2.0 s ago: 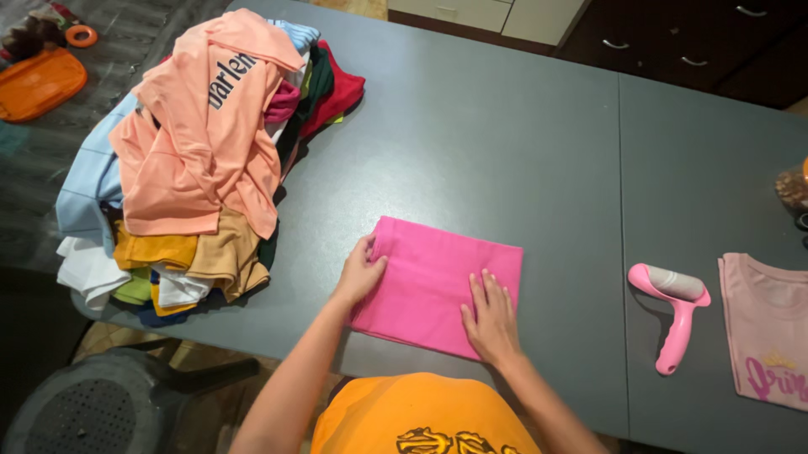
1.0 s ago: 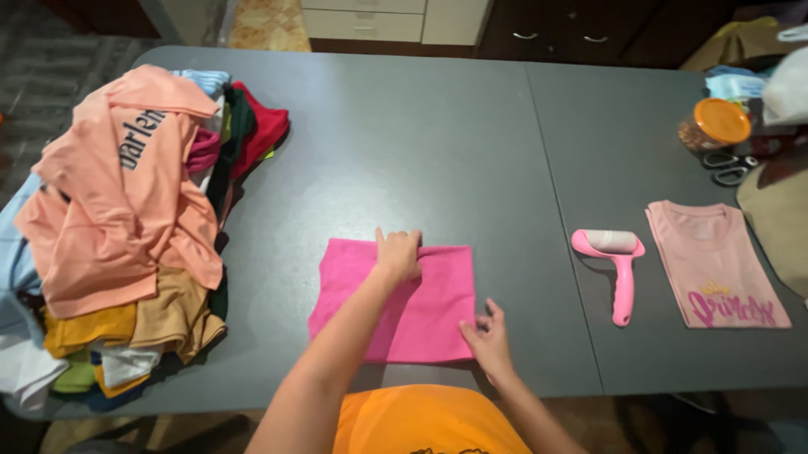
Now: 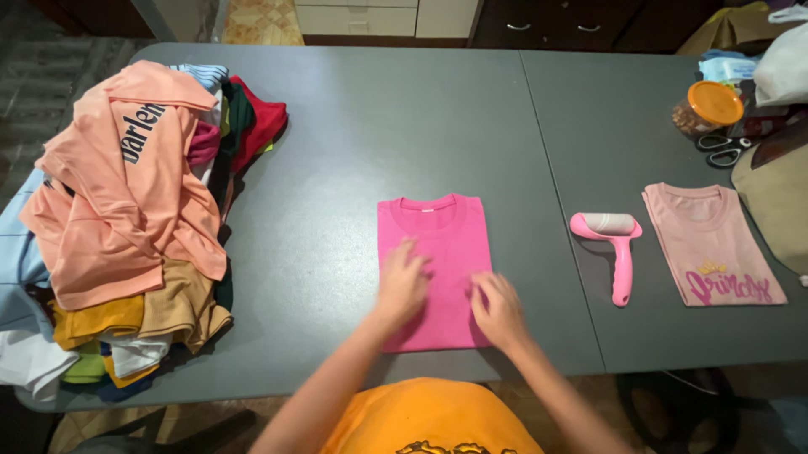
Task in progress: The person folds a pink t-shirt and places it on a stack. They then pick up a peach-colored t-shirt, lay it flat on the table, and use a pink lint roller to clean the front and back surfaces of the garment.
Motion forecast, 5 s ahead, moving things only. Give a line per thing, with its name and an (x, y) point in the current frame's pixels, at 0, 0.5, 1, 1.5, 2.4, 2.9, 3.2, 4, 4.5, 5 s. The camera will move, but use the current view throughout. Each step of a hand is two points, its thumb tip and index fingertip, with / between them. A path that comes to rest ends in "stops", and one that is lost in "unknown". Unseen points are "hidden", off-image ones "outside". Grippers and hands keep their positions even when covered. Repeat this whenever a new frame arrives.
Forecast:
bright pink t-shirt: (436, 271) (444, 266) (525, 293) outside outside (788, 234) outside (796, 235) (759, 240) (799, 227)
left hand: (425, 275)/(427, 263) (419, 287)/(390, 262) (442, 267)/(439, 252) (758, 265)/(734, 234) (737, 252)/(731, 217) (719, 290)/(703, 240) (730, 289)/(716, 236) (694, 213)/(694, 188) (671, 216)/(666, 189) (714, 234)/(703, 204)
right hand: (477, 291)/(474, 279) (479, 278)/(506, 261) (533, 269)/(514, 245) outside (791, 244)/(788, 241) (781, 251)/(776, 247) (798, 254)/(795, 243) (777, 256)/(793, 245) (735, 201)/(737, 189) (708, 222)/(727, 203)

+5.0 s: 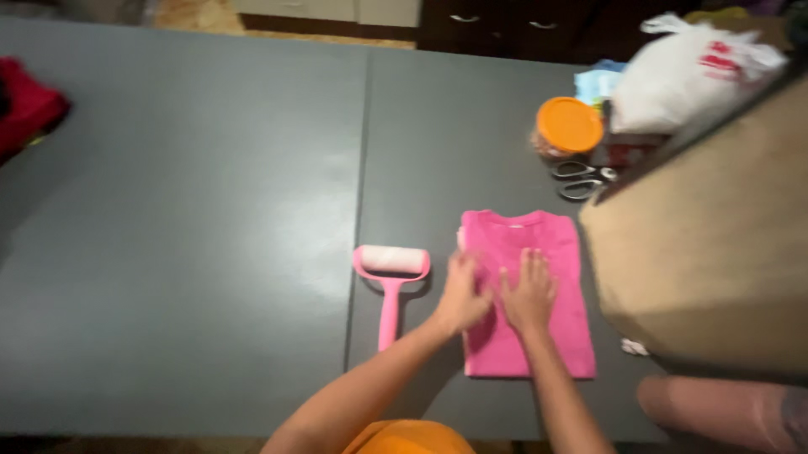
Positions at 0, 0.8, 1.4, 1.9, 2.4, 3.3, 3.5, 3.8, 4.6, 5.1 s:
bright pink t-shirt: (525, 296) (547, 270) stops
peach printed t-shirt: outside outside outside outside outside (34, 313) (76, 243) (137, 158) (136, 172) (150, 245)
left hand: (487, 287)/(481, 251) (206, 283)/(213, 267) outside (91, 265)/(102, 236) outside outside/(24, 263) outside/(14, 164) (107, 158)/(106, 155) (43, 275)/(34, 271) (17, 289)/outside
right hand: (502, 269)/(530, 248) (223, 295)/(234, 260) (166, 317)/(163, 293) (139, 311)/(151, 269) (178, 273)/(183, 270) (250, 283)/(249, 284) (266, 150)/(274, 144) (280, 140)/(288, 125) (289, 271)/(298, 268) (263, 281)/(281, 256)

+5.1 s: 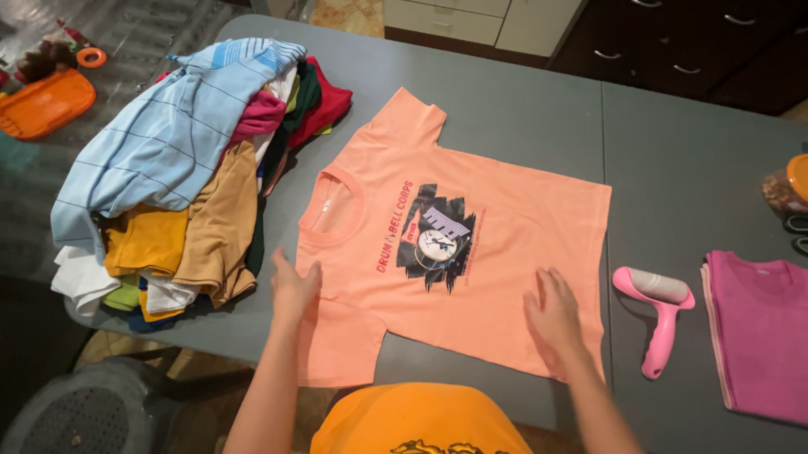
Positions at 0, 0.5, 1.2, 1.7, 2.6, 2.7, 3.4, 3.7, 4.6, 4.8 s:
left hand: (316, 265)/(277, 250) (343, 253)/(335, 233) (457, 161)/(459, 152) (439, 147)/(434, 143) (435, 136)/(435, 133) (436, 132)/(436, 128) (412, 165)/(391, 142) (381, 152)/(355, 130) (404, 257)/(389, 226) (419, 308)/(406, 271)
right hand: (529, 297)/(541, 276) (559, 278)/(575, 263) (600, 194)/(612, 199) (607, 191)/(612, 196) (624, 184)/(628, 187) (624, 185)/(629, 187) (532, 189)/(550, 168) (569, 187)/(595, 175) (608, 336)/(652, 325) (648, 328)/(685, 327)

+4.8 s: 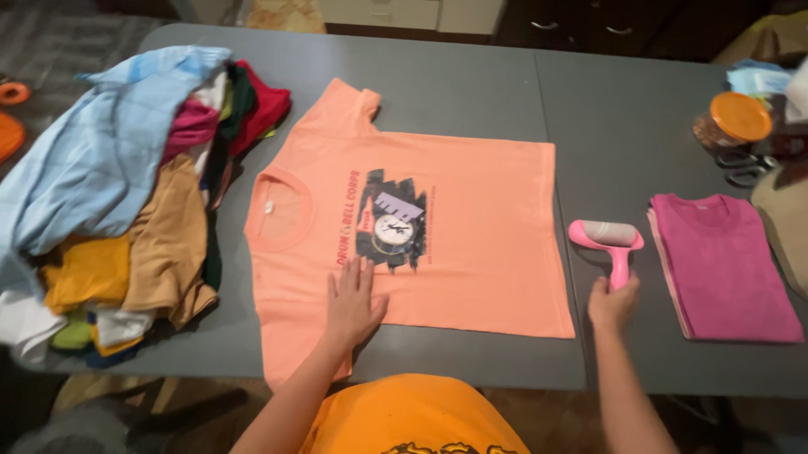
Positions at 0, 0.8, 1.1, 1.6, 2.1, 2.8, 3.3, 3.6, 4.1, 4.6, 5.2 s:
peach printed t-shirt: (407, 233) (407, 233) (398, 213) (388, 210) (388, 215) (390, 212) (399, 213) (399, 213) (379, 200) (356, 213) (356, 213)
pink lint roller: (612, 251) (310, 274) (267, 261) (246, 254) (302, 329) (257, 332) (422, 198) (482, 193) (350, 255) (264, 318) (279, 310)
left hand: (382, 295)/(363, 261) (261, 338)/(245, 328) (258, 345)/(242, 337) (253, 347)/(240, 340) (257, 370)/(243, 357) (239, 358)/(253, 352) (304, 273)/(272, 246) (316, 257)/(282, 222) (250, 242)/(246, 227) (191, 323)/(196, 310) (204, 325)/(193, 312)
right hand: (603, 276)/(635, 269) (316, 274)/(313, 258) (275, 266)/(270, 244) (250, 255)/(246, 238) (307, 336)/(296, 320) (263, 340)/(252, 322) (423, 230)/(429, 221) (471, 218)/(477, 214) (374, 268)/(369, 245) (267, 320)/(263, 305) (273, 315)/(267, 297)

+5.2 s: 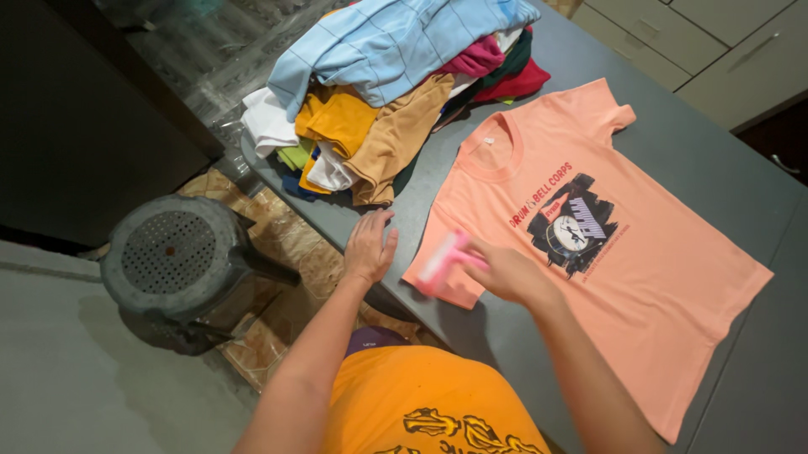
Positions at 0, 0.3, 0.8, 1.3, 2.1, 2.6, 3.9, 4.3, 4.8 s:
pink lint roller: (448, 261) (457, 266) (475, 285) (483, 290) (500, 266) (448, 200) (513, 199) (495, 151) (490, 119)
left hand: (395, 230)/(390, 213) (395, 229)/(390, 213) (393, 230)/(391, 216) (398, 245)/(393, 248) (408, 282)/(403, 290) (410, 293)/(396, 299) (455, 209)/(450, 179) (449, 193)/(444, 158) (448, 187)/(444, 152)
right hand: (464, 266)/(461, 248) (466, 265)/(465, 249) (488, 287)/(485, 264) (501, 295)/(496, 274) (515, 266)/(514, 250) (467, 211)/(465, 190) (527, 212)/(529, 193) (506, 159)/(520, 139) (496, 127)/(510, 109)

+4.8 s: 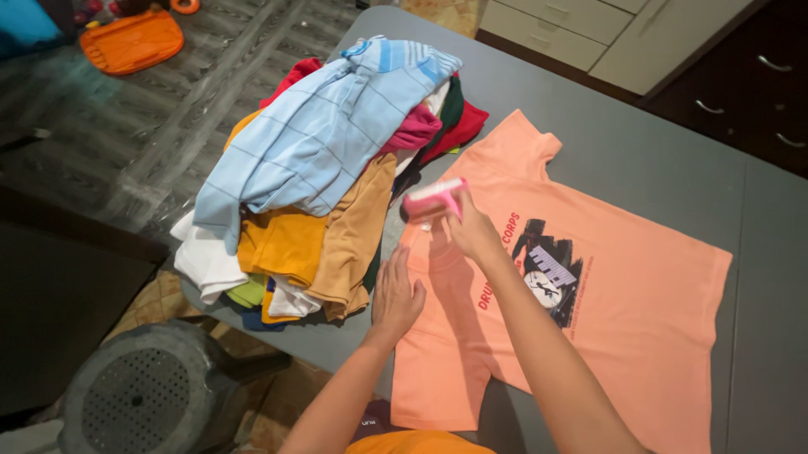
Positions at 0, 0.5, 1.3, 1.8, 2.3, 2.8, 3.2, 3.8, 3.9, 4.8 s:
pink lint roller: (439, 201) (530, 269) (542, 223) (523, 221) (494, 184) (498, 159) (477, 172) (519, 192) (521, 185) (532, 113)
left hand: (416, 282)/(402, 248) (452, 223)/(450, 193) (453, 224)/(451, 195) (449, 220)/(443, 199) (447, 221)/(445, 195) (444, 220)/(440, 198) (439, 218)/(432, 180) (458, 207)/(451, 184) (467, 211)/(462, 181) (470, 212)/(465, 185)
right hand: (448, 209)/(456, 185) (537, 289)/(545, 264) (545, 250)/(560, 223) (534, 239)/(534, 221) (491, 203)/(506, 180) (494, 174)/(511, 154) (473, 201)/(486, 174) (517, 214)/(531, 190) (516, 208)/(532, 183) (525, 136)/(539, 112)

